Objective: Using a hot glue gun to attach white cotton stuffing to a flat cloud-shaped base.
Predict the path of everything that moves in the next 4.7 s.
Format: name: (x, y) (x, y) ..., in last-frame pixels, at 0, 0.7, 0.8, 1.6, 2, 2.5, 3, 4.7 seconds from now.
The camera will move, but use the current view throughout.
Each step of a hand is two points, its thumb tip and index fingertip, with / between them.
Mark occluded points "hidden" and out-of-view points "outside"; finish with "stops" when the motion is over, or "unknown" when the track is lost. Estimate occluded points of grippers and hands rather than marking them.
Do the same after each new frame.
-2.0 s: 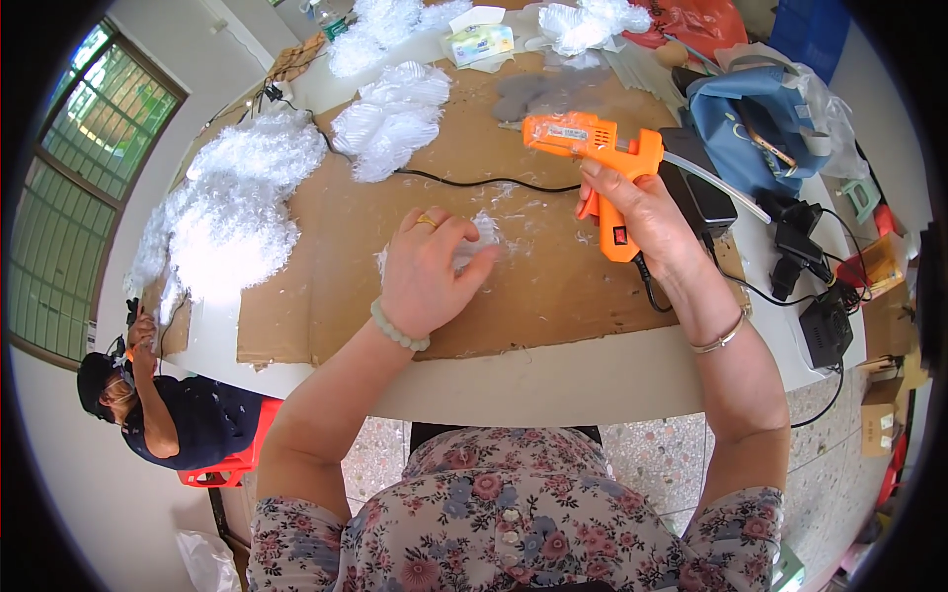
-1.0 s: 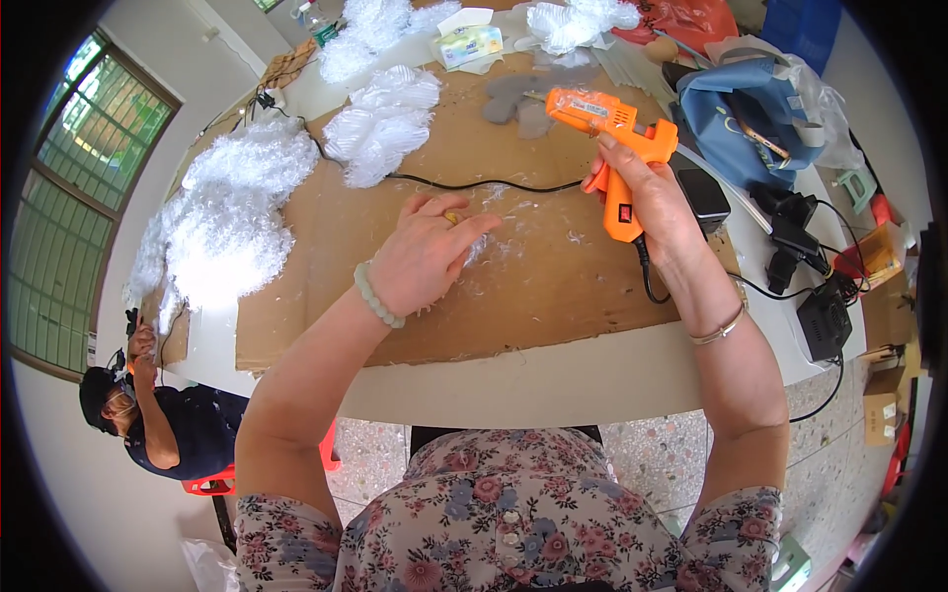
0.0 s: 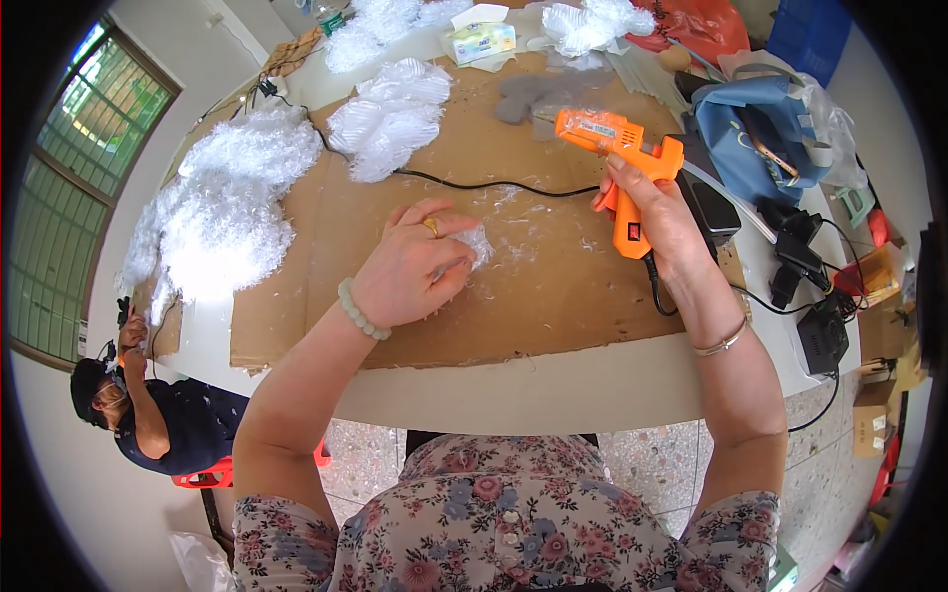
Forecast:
orange hot glue gun: (627, 149) (617, 155) (616, 154) (615, 157) (614, 160) (612, 158) (610, 157) (612, 167)
fluffy white cloud piece: (471, 247) (470, 250) (470, 251) (448, 264) (452, 261) (467, 257) (467, 253) (283, 198)
left hand: (458, 266)/(467, 256) (458, 273)/(463, 266) (453, 272)/(459, 266) (431, 242)/(436, 233) (454, 242)/(452, 233) (464, 257)/(461, 251) (463, 248)/(459, 238) (277, 195)/(275, 187)
right hand: (613, 155)/(596, 156) (605, 165)/(595, 175) (606, 165)/(595, 174) (608, 167)/(596, 166) (605, 167)/(596, 169) (603, 166)/(589, 162) (600, 170)/(585, 167) (607, 171)/(598, 180)

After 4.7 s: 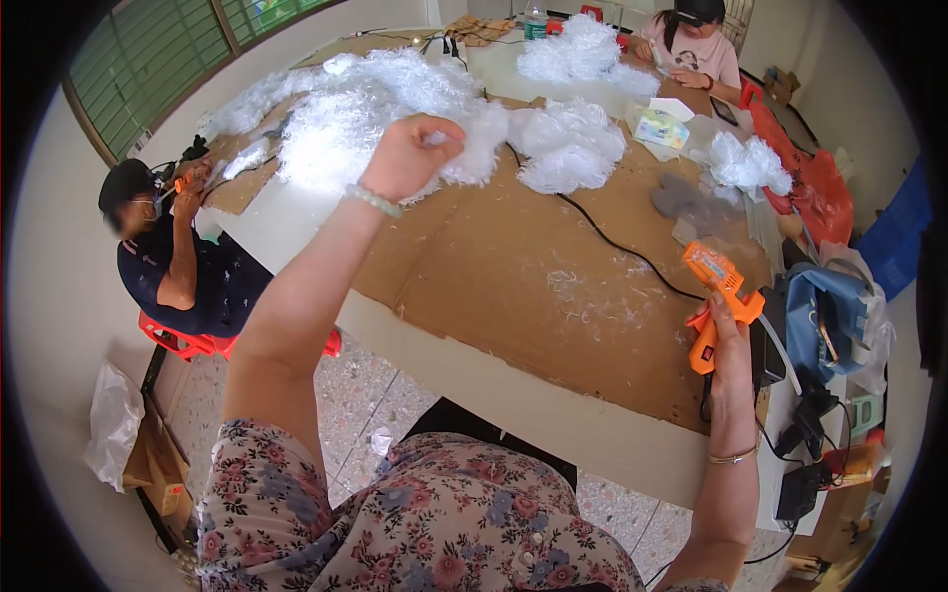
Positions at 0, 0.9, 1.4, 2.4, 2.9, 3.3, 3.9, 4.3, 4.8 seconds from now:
white ribbed cloud-shaped base: hidden hidden hidden (560, 170) (637, 232) (586, 291) (584, 289) (577, 302) (560, 305)
left hand: (458, 147)/(458, 140) (501, 133)/(504, 132) (552, 184)/(555, 186) (530, 165)/(534, 141) (649, 190)/(669, 186) (550, 255)/(559, 251) (546, 322)/(574, 298) (550, 333)/(547, 321) (525, 282)/(523, 266)
right hand: (720, 291)/(707, 294) (713, 300)/(704, 293) (715, 296)/(705, 291) (700, 296)/(691, 292) (724, 289)/(716, 283) (727, 289)/(715, 285) (709, 293)/(698, 290) stops

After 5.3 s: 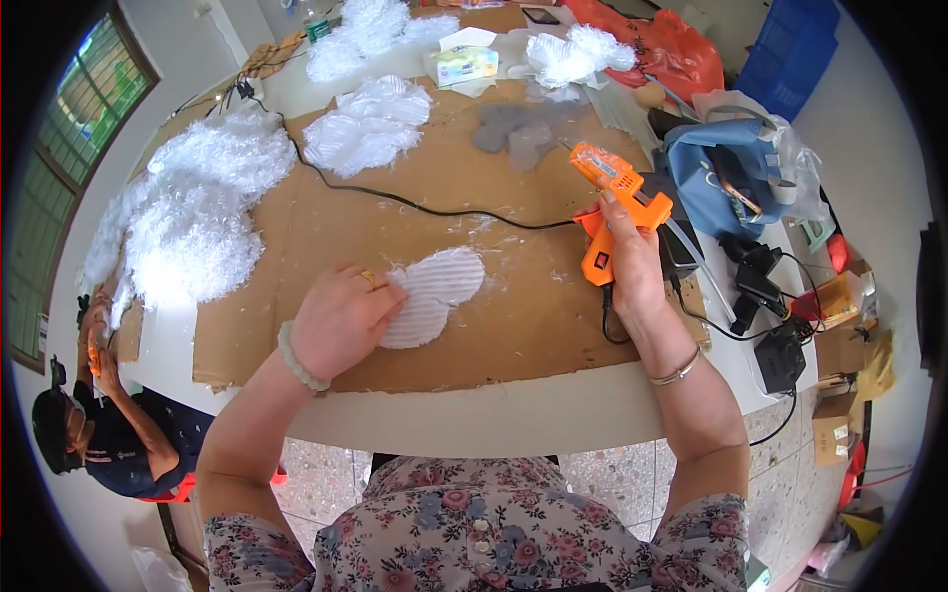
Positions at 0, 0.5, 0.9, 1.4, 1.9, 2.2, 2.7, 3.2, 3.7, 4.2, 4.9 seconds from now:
translucent grey mesh cutout: hidden hidden (524, 145) (525, 145) (521, 142) (501, 126) (458, 163) (374, 244) (398, 299) (413, 290) (418, 290)
left hand: (390, 305)/(399, 294) (466, 135)/(468, 129) (512, 126)/(490, 123) (521, 135)/(498, 122) (517, 125)/(496, 105) (496, 98)/(485, 91) (400, 109)/(403, 90) (324, 258)/(323, 241) (367, 306)/(373, 309) (381, 307)/(396, 285) (388, 312)/(402, 288)

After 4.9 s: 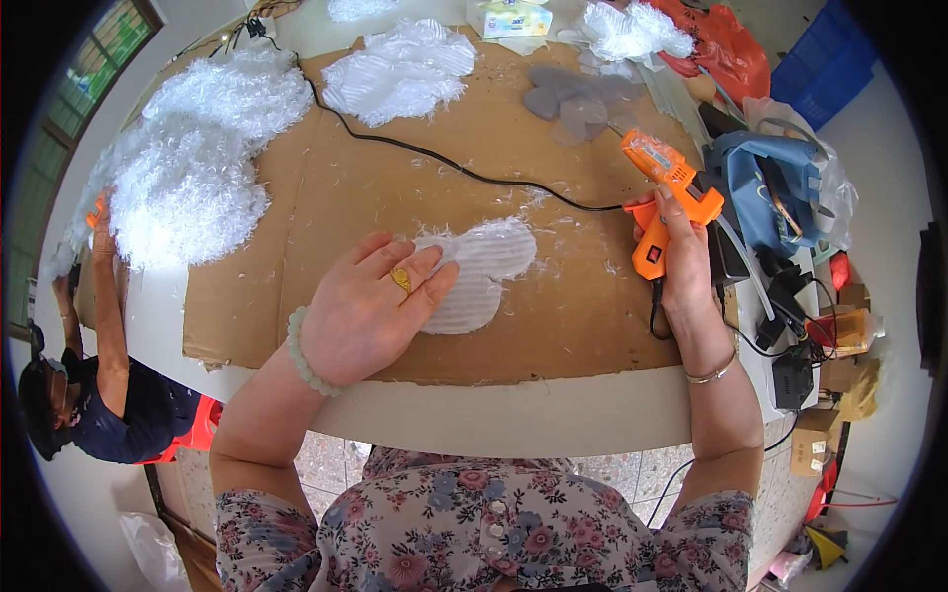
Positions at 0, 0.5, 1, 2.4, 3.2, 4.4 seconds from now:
orange hot glue gun: (670, 182) (630, 186) (555, 181) (549, 189) (563, 163) (573, 162)
left hand: (422, 294)/(442, 268) (428, 308)/(451, 279) (426, 312)/(446, 283) (458, 348)/(456, 306) (500, 331)/(496, 286) (505, 351)/(510, 298)
right hand: (667, 185)/(649, 186) (627, 201)/(606, 197) (546, 197)/(531, 206) (536, 204)/(518, 196) (555, 178)/(538, 176) (566, 184)/(550, 175)

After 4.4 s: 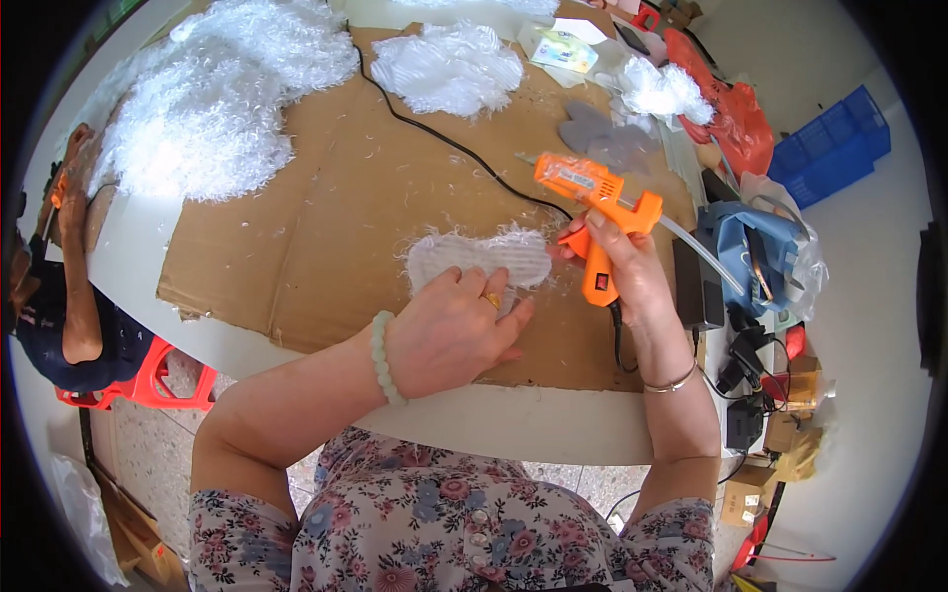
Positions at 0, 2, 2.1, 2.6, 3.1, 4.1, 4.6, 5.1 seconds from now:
orange hot glue gun: (603, 197) (587, 256) (581, 258) (564, 253) (594, 257) (526, 250) (526, 243) (513, 254)
left hand: (503, 354)/(520, 305) (503, 348)/(506, 308) (505, 349)/(507, 309) (494, 353)/(499, 318) stops
right hand: (595, 214)/(577, 203) (583, 290)/(587, 268) (577, 292)/(581, 270) (562, 290)/(564, 264) (593, 293)/(592, 267) (529, 288)/(536, 260) (530, 285)/(534, 254) (521, 293)/(524, 266)

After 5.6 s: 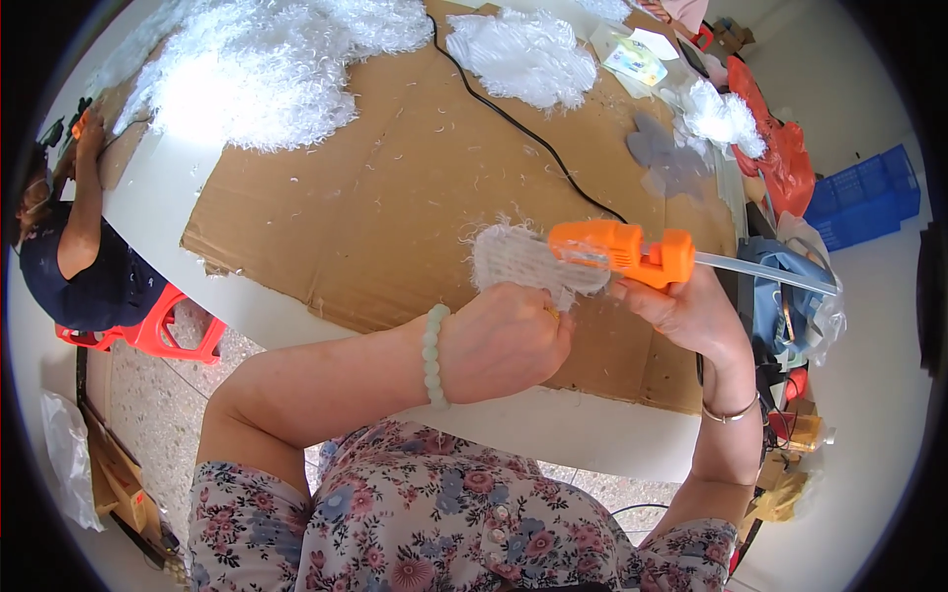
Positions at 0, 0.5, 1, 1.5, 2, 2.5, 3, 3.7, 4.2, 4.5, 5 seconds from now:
orange hot glue gun: (625, 252) (667, 262) (660, 248) (690, 266) (652, 275) (650, 277) (659, 275) (685, 268) (640, 268) (638, 259) (612, 268)
right hand: (619, 293)/(623, 265) (650, 303)/(652, 274) (649, 280)/(649, 251) (674, 302)/(673, 275) (642, 316)/(642, 288) (639, 313)/(642, 290) (647, 310)/(651, 289) (668, 304)/(670, 279) (624, 303)/(627, 275) (617, 297)/(621, 271) (597, 302)/(602, 281)

